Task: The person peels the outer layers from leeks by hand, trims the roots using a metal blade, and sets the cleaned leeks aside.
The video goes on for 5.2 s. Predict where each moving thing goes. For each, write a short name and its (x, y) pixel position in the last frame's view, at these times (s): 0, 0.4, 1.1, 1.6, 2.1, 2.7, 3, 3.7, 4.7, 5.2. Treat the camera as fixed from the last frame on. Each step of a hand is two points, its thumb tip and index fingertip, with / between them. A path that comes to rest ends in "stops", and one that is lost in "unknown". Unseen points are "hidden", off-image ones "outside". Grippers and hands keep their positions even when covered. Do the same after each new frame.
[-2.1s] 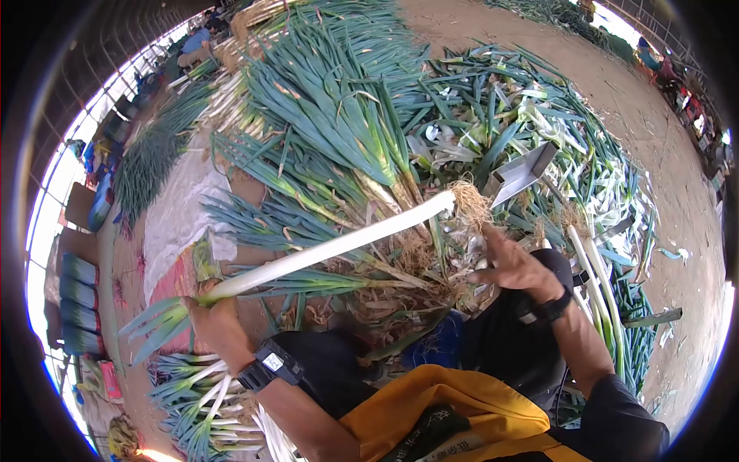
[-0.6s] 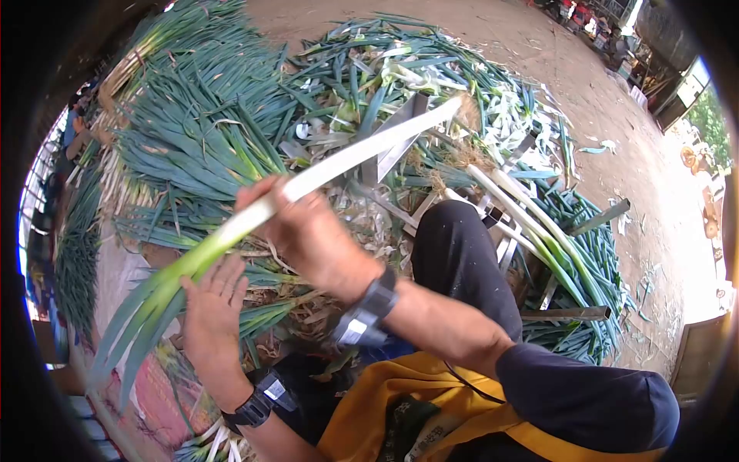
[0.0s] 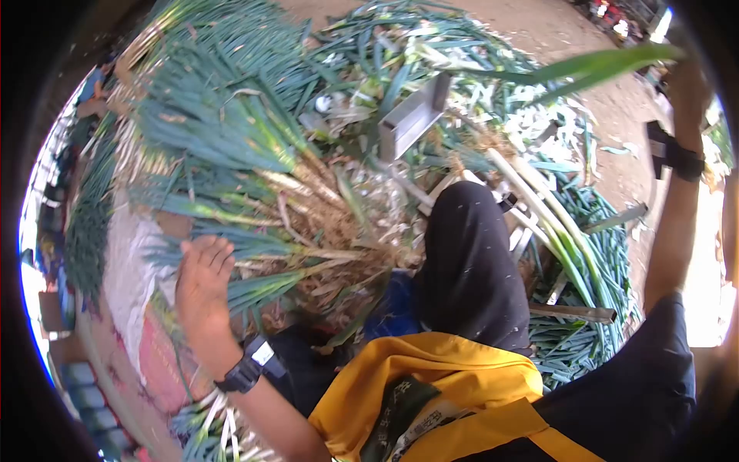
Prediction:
peeled white leek: (658, 53) (627, 104) (522, 216) hidden hidden hidden hidden hidden hidden hidden
leek with long green leaves: (289, 248) (289, 248) (289, 248) (289, 248) (265, 256) (208, 254) (200, 282) (219, 251) (221, 248) (224, 233)
left hand: (180, 249)/(205, 241) (179, 249)/(203, 244) (177, 250)/(200, 246) (156, 264)/(177, 259) (149, 261)/(169, 256) (148, 286)/(160, 276) (150, 287)/(155, 273) (176, 259)/(168, 251) (164, 258)/(177, 239) (179, 251)/(192, 235)

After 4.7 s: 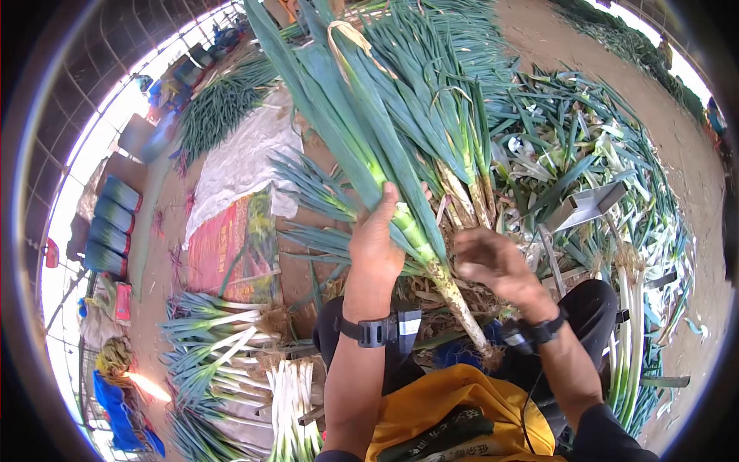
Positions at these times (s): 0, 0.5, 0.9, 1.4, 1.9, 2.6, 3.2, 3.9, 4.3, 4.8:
leek with long green leaves: (395, 208) (410, 199) (408, 196) (401, 210) (361, 211) (321, 217) (373, 216) (377, 212) (381, 195) (375, 198)
outer leek leaves with withered tip: hidden hidden hidden (498, 179) (493, 240) (684, 138) hidden hidden hidden hidden
green leek leaf with white sheath: hidden hidden hidden hidden hidden hidden hidden hidden (387, 179) (443, 228)
left hand: (390, 186)/(399, 178) (402, 190)/(408, 184) (404, 191)/(408, 190) (384, 187)/(394, 187) (336, 181)/(357, 192) (279, 196)/(306, 197) (355, 186)/(373, 188) (360, 189)/(377, 194) (363, 182)/(381, 176) (359, 184)/(364, 181)
right hand: (477, 272)/(466, 238) (415, 241)/(418, 211) (413, 246)/(414, 221) (434, 241)/(437, 241) (456, 308)/(456, 300) (689, 189)/(705, 174) (430, 280)/(440, 244) (431, 264)/(433, 250) (448, 255)/(443, 235) (445, 277)/(449, 266)

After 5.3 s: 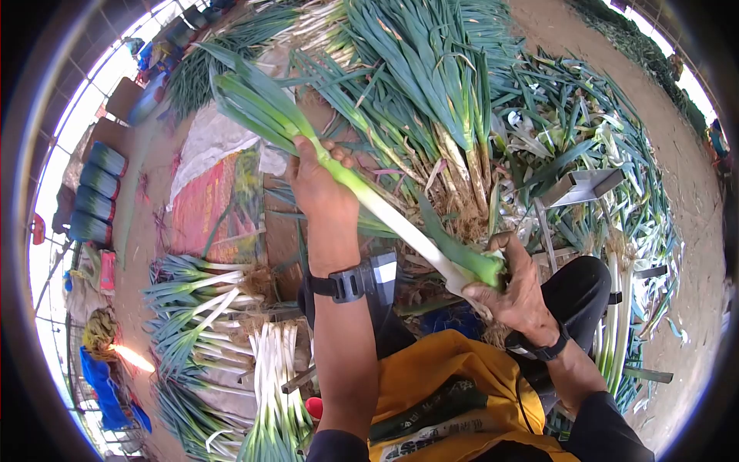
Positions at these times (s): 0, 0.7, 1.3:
leek with long green leaves: (341, 173) (326, 186) (342, 203)
green leek leaf with white sheath: (468, 256) (501, 285) (520, 308)
left hand: (295, 137)/(310, 137) (262, 150)/(281, 143) (272, 152)/(294, 146)
right hand: (469, 291)/(491, 254) (498, 315)/(494, 294) (512, 349)/(504, 334)

